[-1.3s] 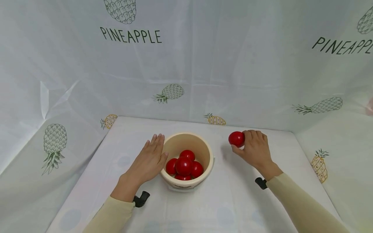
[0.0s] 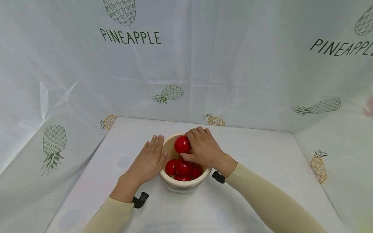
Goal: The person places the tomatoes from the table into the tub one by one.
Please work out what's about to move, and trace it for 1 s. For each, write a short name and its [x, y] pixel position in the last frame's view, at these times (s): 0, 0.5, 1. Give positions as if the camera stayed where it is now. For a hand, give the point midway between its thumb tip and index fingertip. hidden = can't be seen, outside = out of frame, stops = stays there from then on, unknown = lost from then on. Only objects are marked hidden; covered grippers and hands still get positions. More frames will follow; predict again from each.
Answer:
red tomato: [183, 144] [178, 153] [178, 153]
right hand: [184, 146] [191, 143] unknown

